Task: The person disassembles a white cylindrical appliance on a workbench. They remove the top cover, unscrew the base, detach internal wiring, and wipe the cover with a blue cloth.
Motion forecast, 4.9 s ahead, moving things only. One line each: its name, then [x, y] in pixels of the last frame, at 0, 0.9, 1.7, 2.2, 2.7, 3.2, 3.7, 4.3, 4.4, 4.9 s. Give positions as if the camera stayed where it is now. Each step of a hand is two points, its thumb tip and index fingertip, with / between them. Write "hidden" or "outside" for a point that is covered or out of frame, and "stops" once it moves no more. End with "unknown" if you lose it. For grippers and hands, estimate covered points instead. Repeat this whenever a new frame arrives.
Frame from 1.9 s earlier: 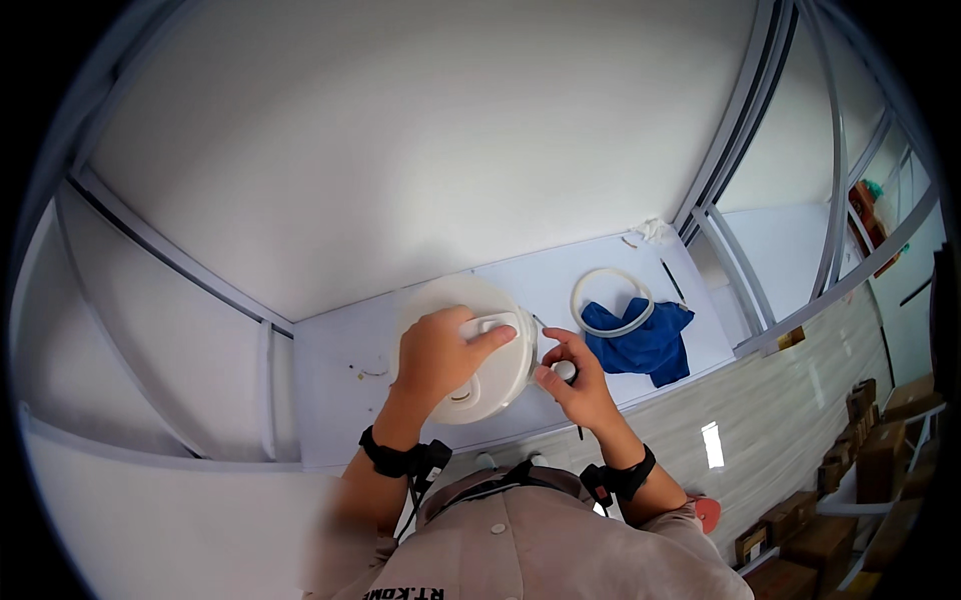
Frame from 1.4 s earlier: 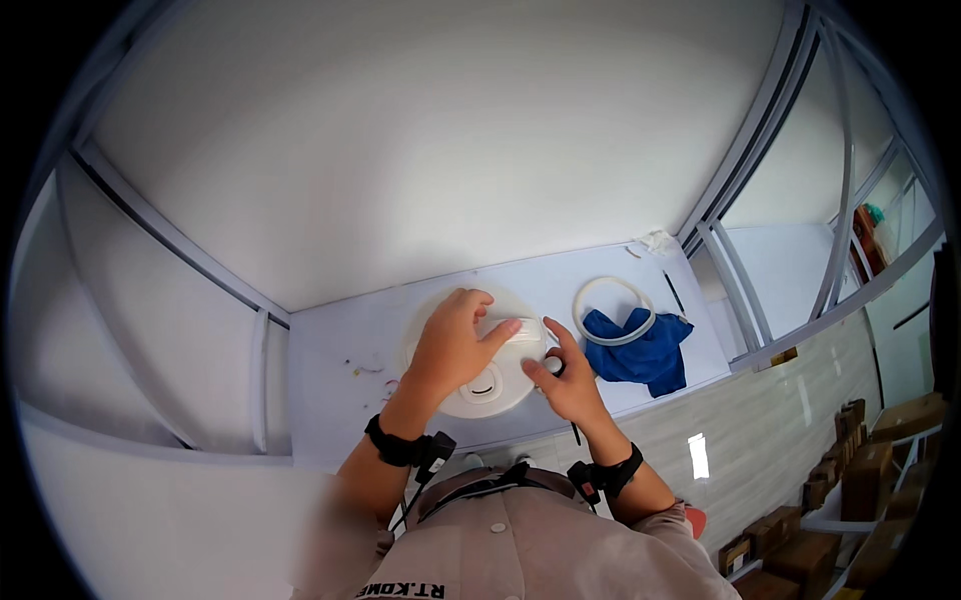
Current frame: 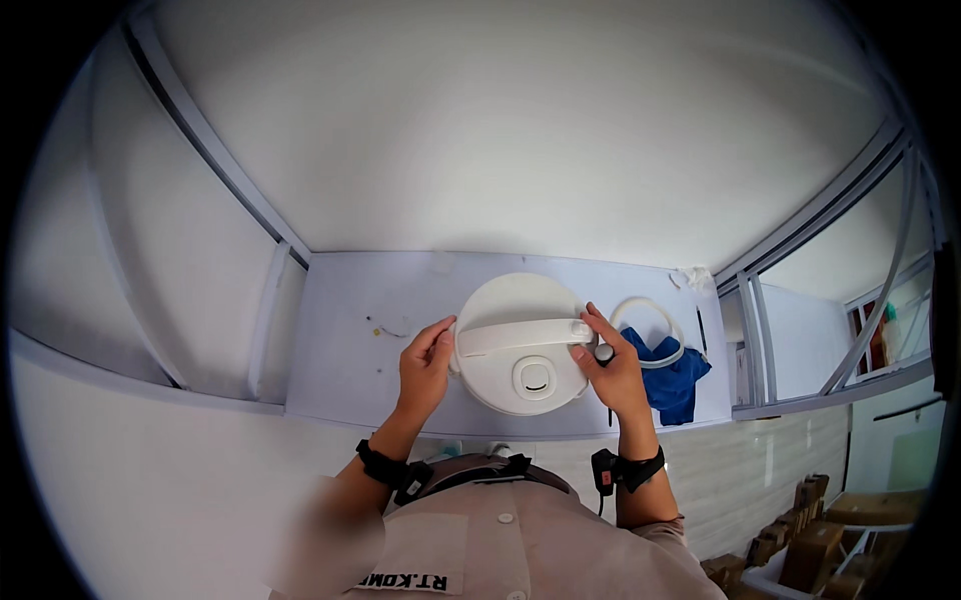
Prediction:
white rice cooker: [521, 342] [525, 338] [527, 338] [519, 339] [503, 333] [511, 337] [540, 337] [509, 338] stops
white vented base cover: hidden hidden hidden hidden hidden hidden [609, 353] [569, 344] [564, 341] [554, 341]
gray-handled screwdriver with black shaft: [604, 363] [607, 367] [599, 409] [579, 430] [585, 430] [604, 427] [672, 415] [620, 396] [611, 394] [587, 385]
left hand: [447, 334]/[451, 318] [471, 321]/[470, 296] [509, 344]/[480, 295] [523, 375]/[500, 314] [484, 364]/[465, 303] [479, 371]/[463, 301] [439, 338]/[450, 300] [444, 346]/[475, 329] [446, 346]/[479, 331] [473, 354]/[504, 353]
right hand: [574, 351]/[583, 315] [575, 344]/[582, 312] [587, 342]/[588, 324] [576, 357]/[550, 378] [561, 360]/[546, 370] [564, 376]/[557, 370] [584, 397]/[622, 327] [534, 411]/[584, 315] [529, 413]/[576, 316] [517, 401]/[552, 317]

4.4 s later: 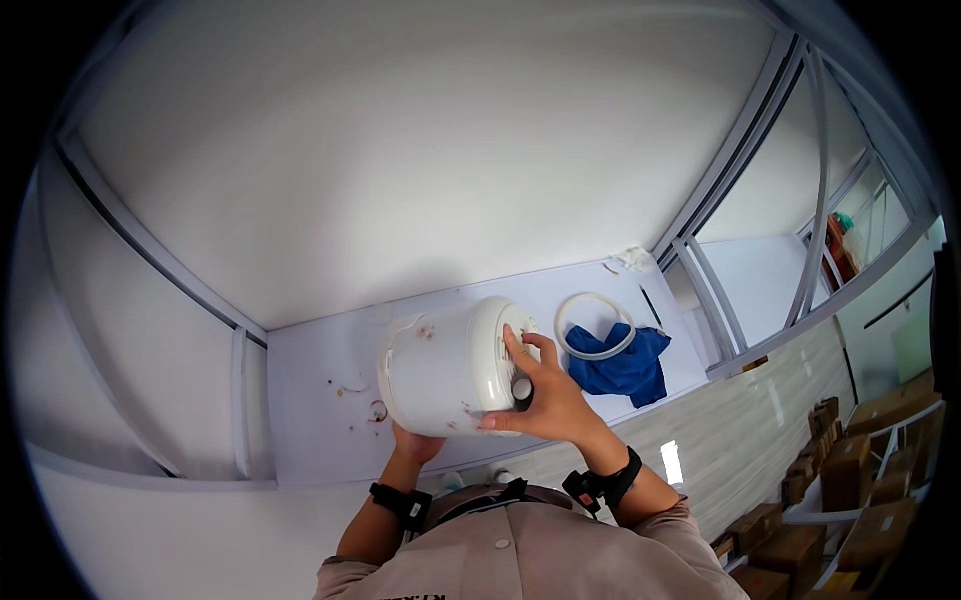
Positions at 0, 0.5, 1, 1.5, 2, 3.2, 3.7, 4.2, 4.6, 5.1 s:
white rice cooker: [453, 367] [457, 372] [458, 371] [454, 368] [447, 367] [462, 350] [462, 350] [457, 353] stops
white vented base cover: [508, 355] [498, 358] [492, 348] [481, 344] [471, 348] [465, 339] [464, 338] [464, 338] [465, 337] [457, 334]
gray-handled screwdriver with black shaft: [522, 390] [505, 386] [483, 383] [464, 379] [493, 374] [555, 401] [515, 414] stops
left hand: [403, 389]/[431, 368] [430, 390]/[461, 382] [430, 401]/[444, 408] [404, 402]/[431, 413] [423, 416]/[411, 408] [499, 400]/[487, 377] [498, 400]/[490, 375] [487, 405]/[488, 369] [484, 408]/[484, 372] [484, 403]/[477, 362]
right hand: [485, 430]/[506, 330] [471, 422]/[483, 337] [454, 416]/[463, 343] [438, 407]/[450, 344] [472, 378]/[472, 349] [556, 410]/[564, 399] [512, 418]/[516, 403] [565, 385]/[572, 366] [561, 387]/[568, 368] [577, 385]/[581, 373]

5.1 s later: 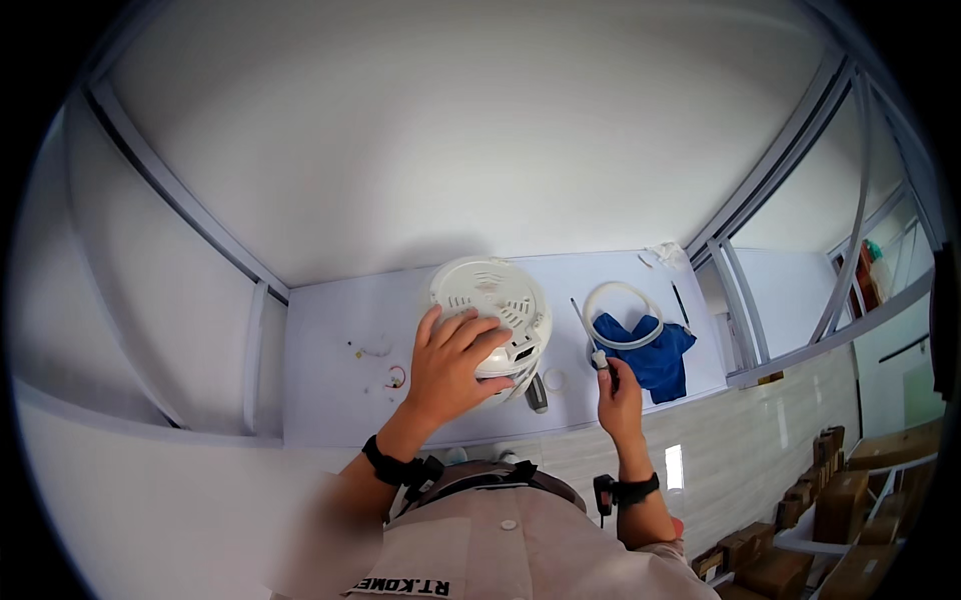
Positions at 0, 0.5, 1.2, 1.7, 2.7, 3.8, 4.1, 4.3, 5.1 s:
olive-handled screwdriver with silver shaft: [598, 355] [587, 432] [586, 424] [582, 409] [580, 402] [582, 405] [578, 403] stops
left hand: [508, 382]/[507, 338] [513, 383]/[514, 339] [512, 381]/[520, 337] [512, 383]/[519, 337] [505, 375]/[507, 327] [508, 375]/[508, 325] [505, 373]/[506, 326] [503, 369]/[504, 322] [486, 366]/[494, 320]
right hand: [602, 375]/[607, 364] [597, 451]/[593, 430] [587, 447]/[581, 428] [586, 450]/[574, 419] [576, 442]/[566, 412] [567, 427]/[556, 404] [565, 424]/[550, 405] [563, 422]/[547, 404] [556, 422]/[544, 400]

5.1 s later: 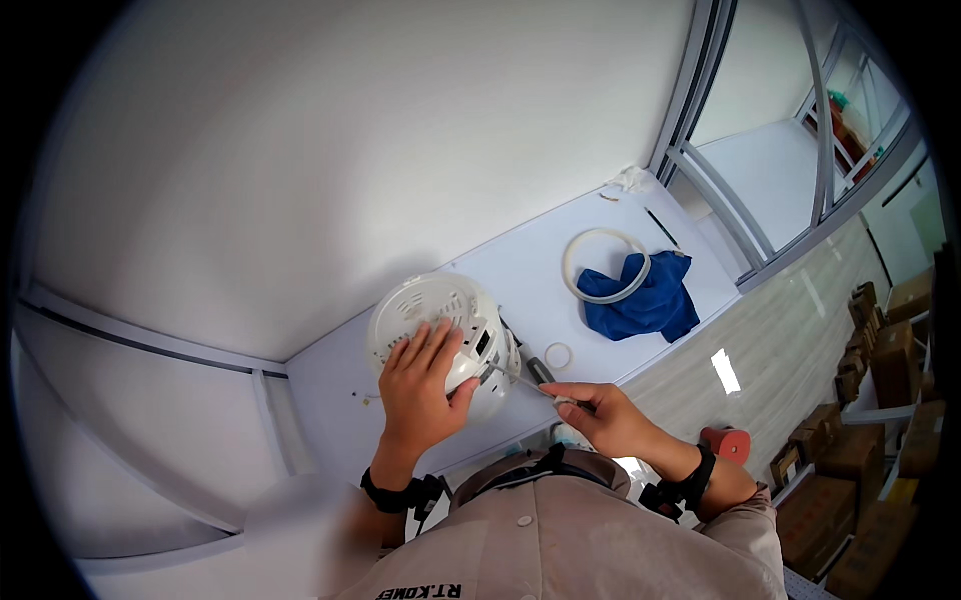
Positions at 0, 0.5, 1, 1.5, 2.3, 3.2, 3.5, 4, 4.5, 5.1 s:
white rice cooker: [447, 346] [444, 347] [440, 350] [440, 349] [433, 354] [426, 356] stops
white vented base cover: [434, 324] [432, 325] [429, 327] [429, 328] [423, 331] [416, 332] [414, 331] stops
olive-handled screwdriver with silver shaft: [554, 397] [558, 404] [543, 389] [538, 382] [542, 395] [522, 389] [537, 402] [534, 401] [534, 398] [511, 381]
left hand: [469, 380]/[457, 334] [466, 380]/[455, 334] [463, 379]/[450, 334] [467, 384]/[454, 340] [458, 387]/[446, 342] [455, 382]/[443, 346] [454, 379]/[440, 341] [433, 381]/[441, 339] stops
right hand: [558, 411]/[539, 392] [563, 401]/[538, 391] [567, 406]/[546, 384] [566, 402]/[543, 381] [547, 406]/[527, 391] [547, 410]/[527, 387] [537, 414]/[524, 392] [534, 414]/[520, 392] [537, 409]/[519, 387] [546, 400]/[523, 384]

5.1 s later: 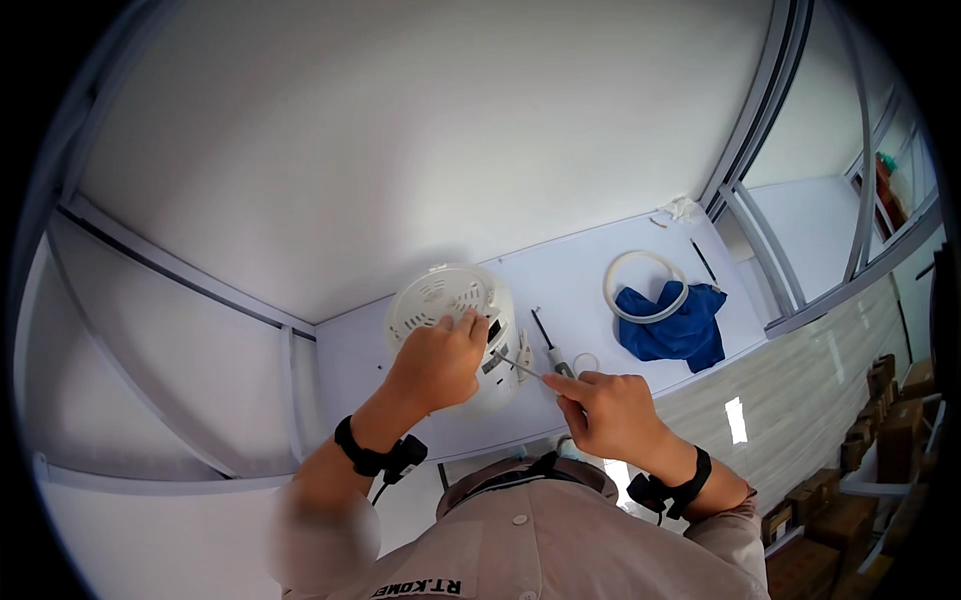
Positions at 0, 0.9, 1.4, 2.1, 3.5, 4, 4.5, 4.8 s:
olive-handled screwdriver with silver shaft: [541, 376] [513, 387] [521, 379] [532, 383] [547, 400] [547, 398] [560, 397] [570, 408]
left hand: [459, 360]/[475, 320] [464, 354]/[477, 326] [455, 363]/[453, 306] [442, 334]/[427, 299] [437, 336]/[421, 292] [441, 383]/[416, 303] [440, 377]/[415, 313] [441, 375]/[416, 312]
right hand: [570, 401]/[552, 382] [543, 421]/[530, 391] [554, 408]/[538, 385] [571, 406]/[549, 385] [559, 410]/[548, 396] [561, 412]/[551, 390] [575, 409]/[570, 383] [568, 419]/[576, 401]

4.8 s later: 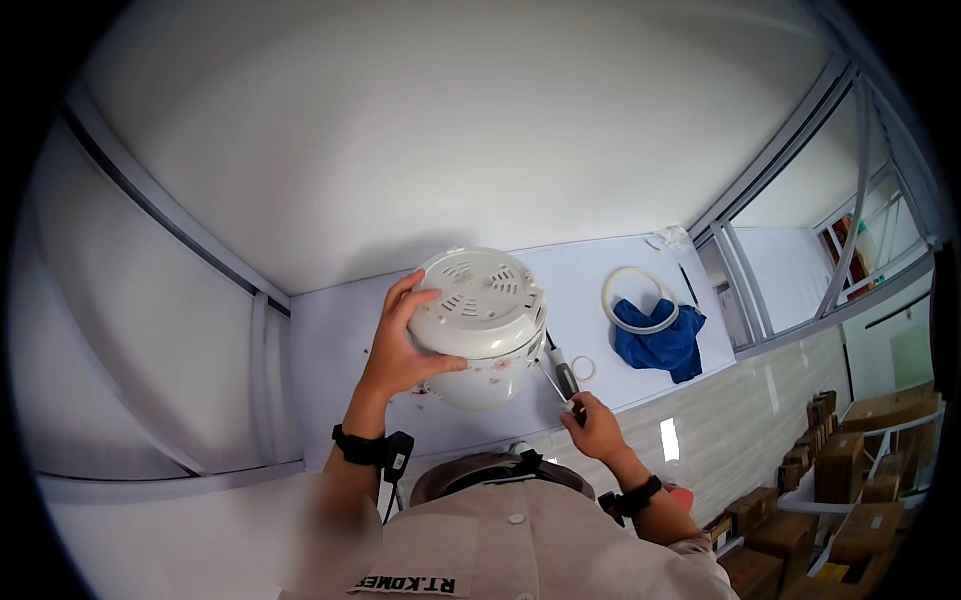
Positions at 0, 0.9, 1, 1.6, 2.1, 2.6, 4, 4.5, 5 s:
white rice cooker: [476, 342] [483, 341] [482, 341] [482, 342] [483, 345] [487, 352] [494, 376] [490, 383] [490, 383]
white vented base cover: [475, 298] [478, 297] [476, 297] [482, 304] [482, 314] [484, 318] [484, 342] [484, 321] [486, 293]
olive-handled screwdriver with silver shaft: [571, 406] [537, 371] [537, 368] [552, 392] stops
left hand: [461, 365]/[439, 294] [463, 363]/[439, 293] [463, 363]/[436, 294] [469, 372]/[445, 305] [474, 385]/[445, 317] [465, 373]/[410, 285] [421, 338]/[416, 296] [413, 317]/[411, 285] [400, 289]/[404, 261]
right hand: [563, 419]/[571, 401] [537, 396]/[538, 392] [536, 389]/[536, 385] [520, 365]/[538, 269] [521, 378]/[532, 278] [521, 379]/[548, 280] [525, 413]/[551, 301] [525, 376]/[550, 288] [543, 331]/[548, 269]

